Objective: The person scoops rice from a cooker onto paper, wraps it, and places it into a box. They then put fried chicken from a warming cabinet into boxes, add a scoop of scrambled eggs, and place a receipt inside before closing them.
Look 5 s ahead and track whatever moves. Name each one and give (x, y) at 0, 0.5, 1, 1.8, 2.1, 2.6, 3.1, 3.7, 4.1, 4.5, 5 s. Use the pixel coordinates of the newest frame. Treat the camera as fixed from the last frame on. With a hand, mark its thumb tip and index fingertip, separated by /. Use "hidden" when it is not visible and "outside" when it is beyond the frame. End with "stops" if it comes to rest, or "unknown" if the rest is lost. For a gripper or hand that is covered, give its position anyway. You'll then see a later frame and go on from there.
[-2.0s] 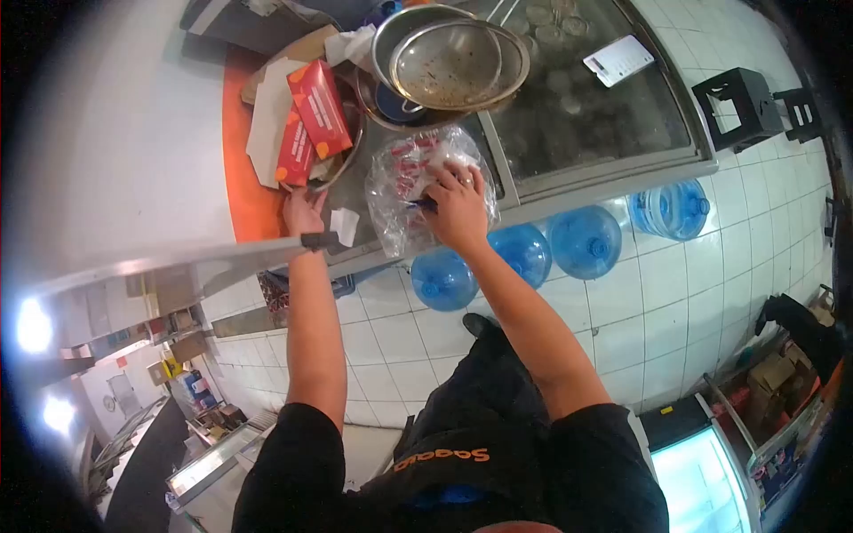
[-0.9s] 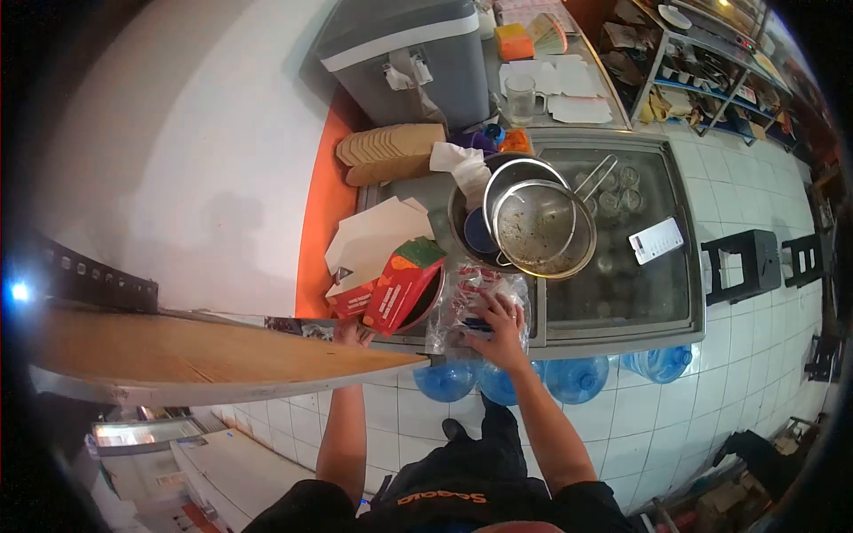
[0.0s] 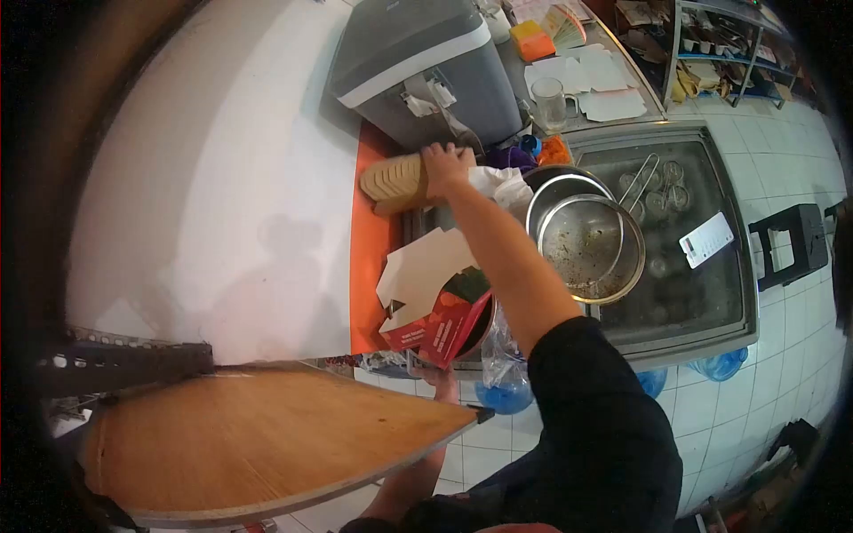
stack of brown cardboard trays: (404, 181) (343, 112) (425, 180) (427, 189) hidden hidden hidden hidden hidden hidden hidden
right hand: (433, 189)/(430, 154) (379, 152)/(382, 89) (434, 189)/(425, 158) (429, 73)/(482, 23) (459, 95)/(464, 70) (550, 427)/(549, 417) (322, 452)/(318, 438) (462, 421)/(465, 415) (318, 357)/(322, 353) (264, 345)/(268, 344) (267, 335)/(268, 333)

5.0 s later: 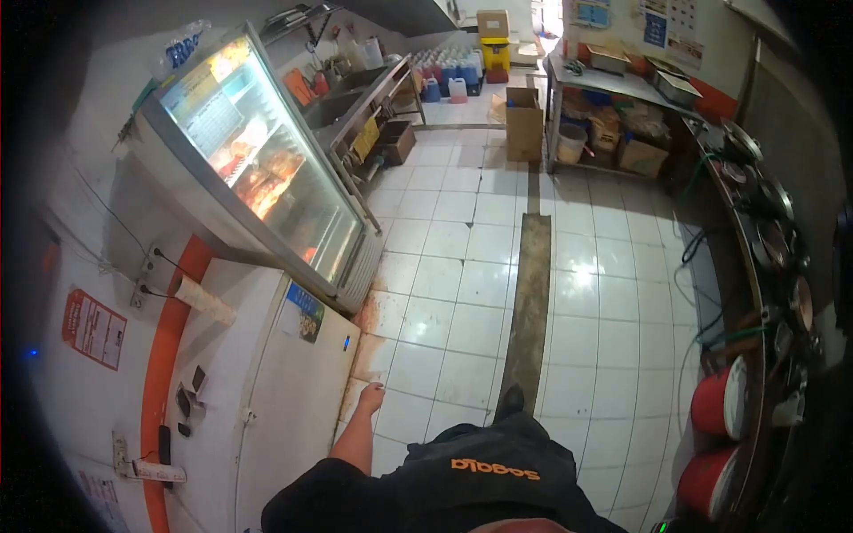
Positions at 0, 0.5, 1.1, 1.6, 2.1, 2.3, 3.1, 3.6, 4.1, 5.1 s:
left hand: (385, 392)/(384, 389) (428, 383)/(425, 385) (420, 210)/(419, 214) (462, 191)/(461, 197) (423, 150)/(422, 155) (410, 123)/(407, 126) (413, 112)/(413, 112) (431, 113)/(430, 117) (485, 123)/(484, 125) (491, 189)/(494, 194)
right hand: (554, 506)/(557, 504) (605, 260)/(605, 260) (587, 240)/(586, 243) (546, 134)/(545, 137) (514, 115)/(515, 120) (490, 106)/(491, 110) (410, 78)/(408, 83) (401, 72)/(398, 79) (389, 87)/(389, 94) (368, 208)/(368, 225)

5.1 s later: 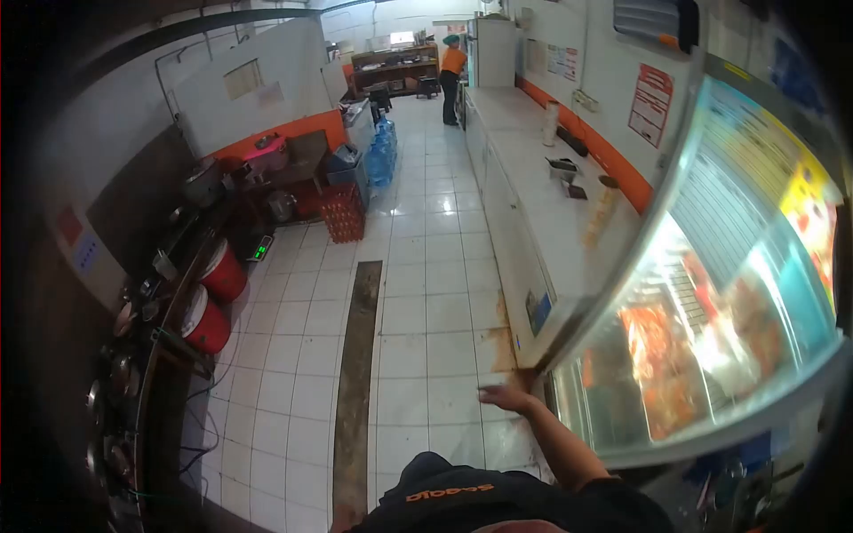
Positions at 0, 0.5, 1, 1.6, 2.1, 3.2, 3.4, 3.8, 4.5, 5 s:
left hand: (361, 505)/(359, 504) (359, 369)/(357, 369) (372, 260)/(371, 264) (372, 188)/(371, 192) (393, 158)/(392, 162) (393, 128)/(392, 132) (393, 124)/(393, 128) (393, 125)/(393, 128) (362, 112)/(362, 114) (358, 113)/(359, 115)
right hand: (481, 402)/(480, 391) (487, 328)/(489, 333) (481, 237)/(481, 239) (467, 174)/(467, 177) (468, 168)/(468, 170) (447, 115)/(447, 118) (445, 110)/(445, 113) (417, 96)/(418, 99) (403, 97)/(404, 99) (365, 99)/(366, 100)

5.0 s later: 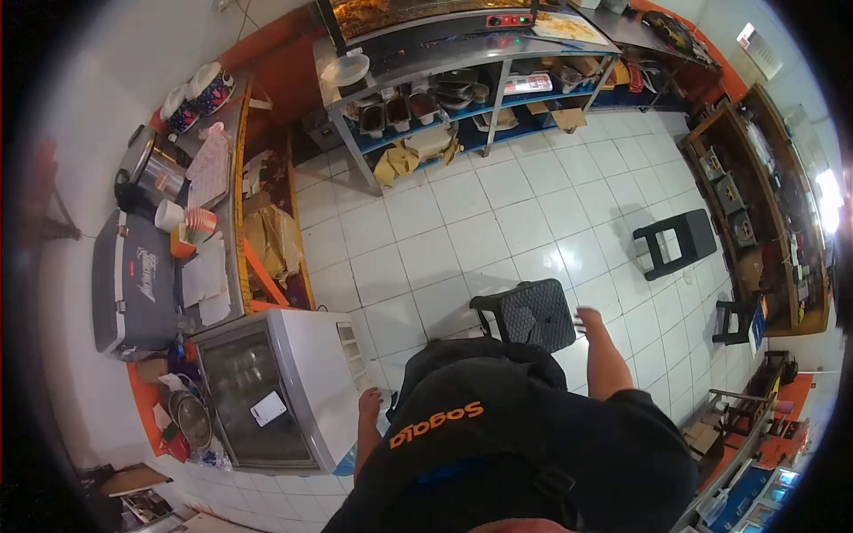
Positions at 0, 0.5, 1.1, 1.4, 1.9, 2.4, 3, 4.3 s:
pink printed wrapping paper: (209, 168) (209, 168) (209, 168) (209, 168) (211, 184) (211, 183) (203, 185) (214, 164)
left hand: (378, 391)/(379, 389) (345, 353)/(347, 351) (277, 230)/(278, 233) (243, 187)/(244, 191) (223, 197)/(209, 215) (216, 192)/(214, 214) (208, 194)/(209, 208) (186, 221)/(177, 234)
right hand: (573, 310)/(573, 308) (461, 240)/(463, 243) (350, 139)/(350, 154) (276, 125)/(282, 130) (207, 155)/(206, 153) (214, 149)/(208, 149) (209, 141)/(203, 139) (221, 141)/(217, 142)

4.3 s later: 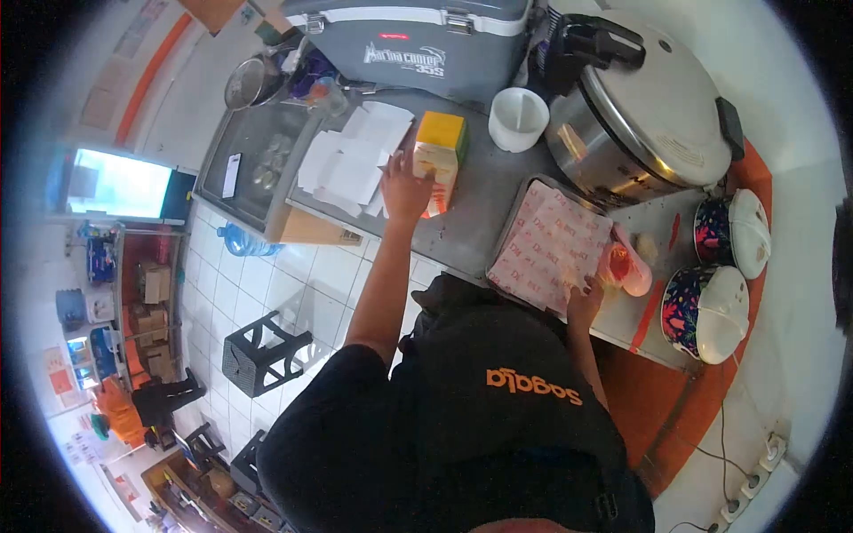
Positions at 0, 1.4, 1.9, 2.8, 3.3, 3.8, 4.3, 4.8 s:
pink rice scoop: (634, 273) (633, 271) (674, 279) (656, 306) (649, 315) (638, 292) (643, 288) (635, 273)
yellow and orange food box: (437, 160) (464, 162) stops
large steel rice cooker: (637, 113) (637, 113) (642, 103) (684, 151) (667, 137) (653, 132) stops
gray cooler box lid: (407, 7) (407, 7) (407, 7) (407, 7) (407, 7) (407, 7) outside outside
left hand: (433, 173)/(415, 150) (479, 178)/(449, 129) (596, 55)/(570, 11) (708, 205)/(723, 167) (666, 134)/(672, 98) (411, 11)/(367, 15) outside/(350, 10) outside/(347, 2)
right hand: (574, 287)/(587, 277) (640, 260)/(644, 257) (661, 279)/(666, 281) (639, 307)/(647, 312) (628, 314)/(637, 318) (623, 297)/(630, 296) (624, 293)/(634, 291) (613, 280)/(623, 281)

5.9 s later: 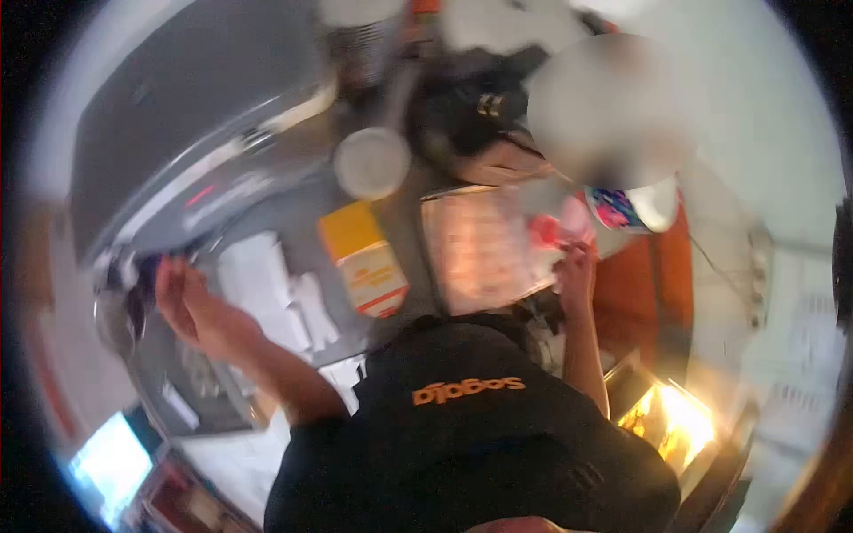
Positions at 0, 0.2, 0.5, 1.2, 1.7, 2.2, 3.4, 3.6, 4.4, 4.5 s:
pink rice scoop: (574, 220) (619, 236) (697, 268) (683, 264) (671, 192) (655, 200) (638, 207) (634, 206) (639, 214) (640, 214)
white lid of floral rice cooker: (656, 203) (656, 203) (656, 203) (702, 199) (719, 197) (717, 195) (716, 206) stops
left hand: (185, 274)/(168, 261) (447, 235)/(446, 217) (637, 217)/(644, 200) (698, 191)/(705, 173) (734, 187)/(725, 171) (734, 185)/(722, 167) (732, 193)/(722, 173) stops
right hand: (570, 249)/(570, 243) (612, 272)/(621, 263) (686, 275)/(696, 266) (691, 272)/(682, 259) (681, 199)/(682, 188) (666, 203)/(661, 195) (649, 214)/(645, 205) (644, 213)/(639, 213) (644, 220)/(646, 224) (644, 221)/(648, 224)

